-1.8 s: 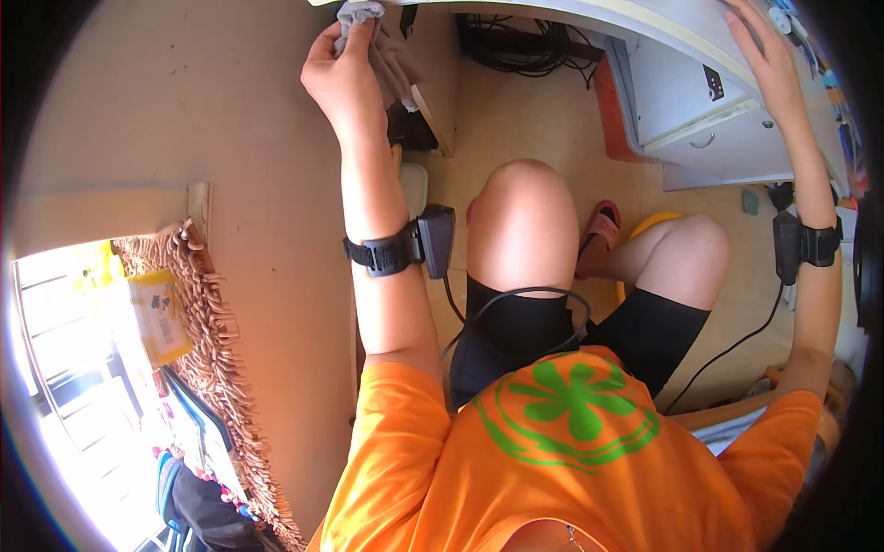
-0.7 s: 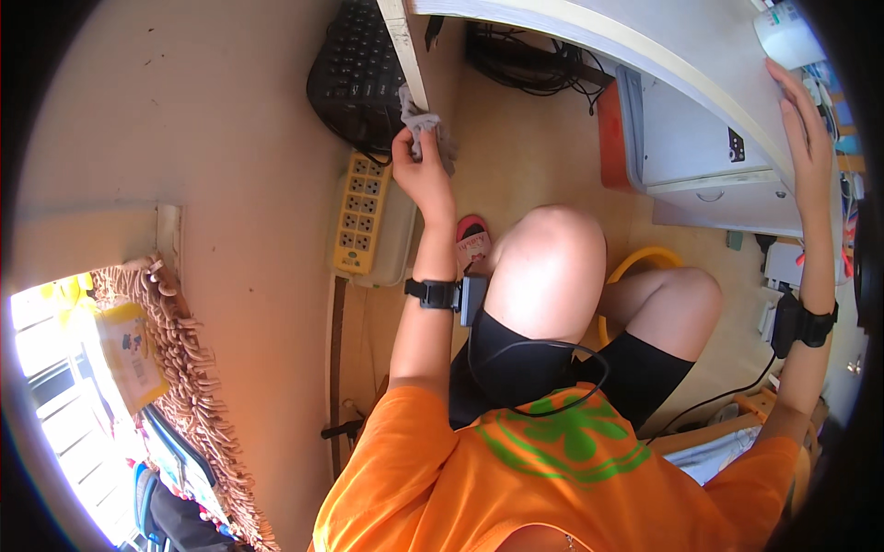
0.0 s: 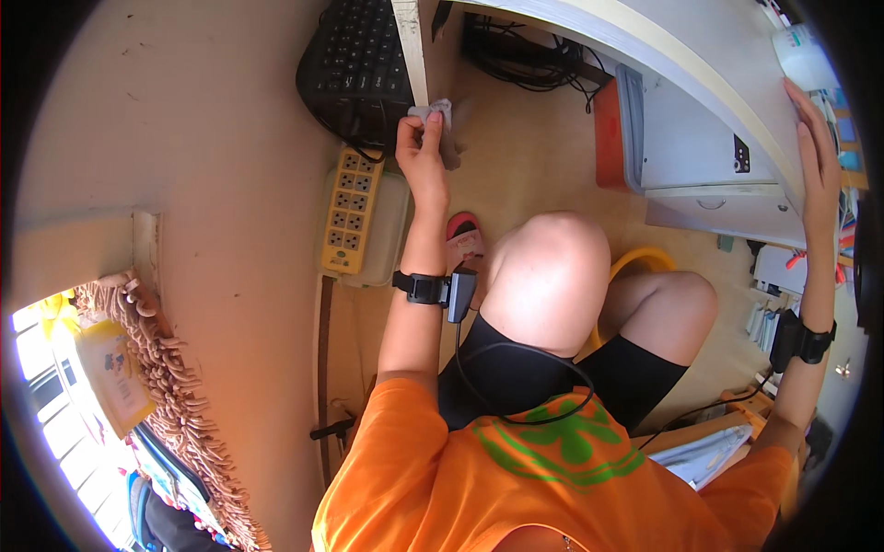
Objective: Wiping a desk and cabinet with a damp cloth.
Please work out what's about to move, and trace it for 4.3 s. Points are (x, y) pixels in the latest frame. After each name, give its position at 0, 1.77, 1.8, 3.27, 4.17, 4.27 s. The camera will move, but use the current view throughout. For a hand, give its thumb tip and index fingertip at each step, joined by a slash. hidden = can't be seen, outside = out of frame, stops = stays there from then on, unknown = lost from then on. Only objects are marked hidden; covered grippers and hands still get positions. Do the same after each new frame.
grey cleaning cloth: (439, 121) (458, 164) (459, 160) (453, 176) (443, 124) (452, 116)
left hand: (434, 116)/(433, 124) (436, 156)/(445, 154) (439, 153)/(447, 149) (434, 169)/(439, 167) (414, 115)/(433, 103) (416, 107)/(441, 85)
right hand: (805, 125)/(790, 90) (807, 128)/(793, 94) (808, 128)/(794, 94) (810, 134)/(797, 98) (788, 117)/(783, 85) (786, 112)/(782, 82)

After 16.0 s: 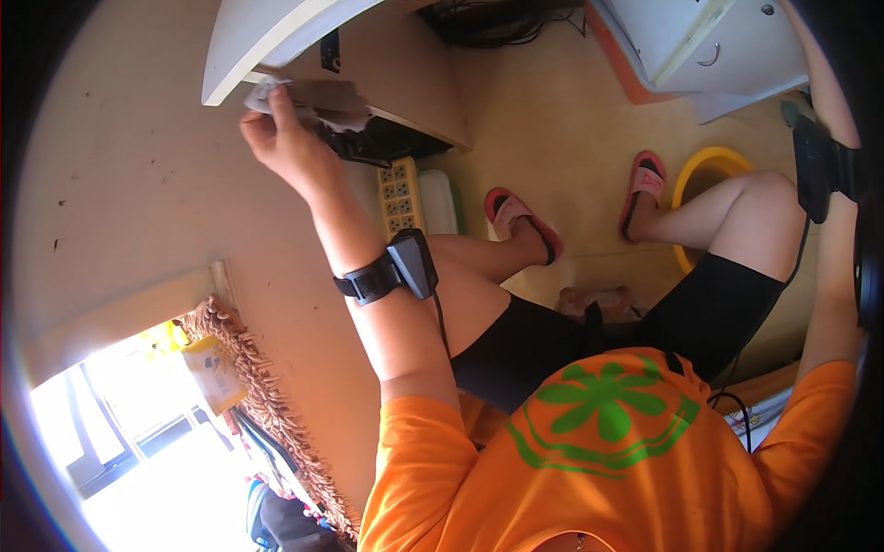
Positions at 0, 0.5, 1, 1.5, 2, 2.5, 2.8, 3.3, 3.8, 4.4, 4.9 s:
grey cleaning cloth: (315, 102) (299, 104) (414, 156) (355, 56) (370, 59) hidden hidden hidden hidden hidden hidden
left hand: (278, 89)/(274, 97) (256, 85)/(251, 92) (397, 128)/(389, 129) (280, 122)/(288, 117) (326, 101)/(320, 96) (321, 107)/(318, 102) (335, 105)/(335, 105) (333, 113)/(330, 118) (331, 118)/(329, 114) (314, 124)/(309, 119) (340, 92)/(346, 106)

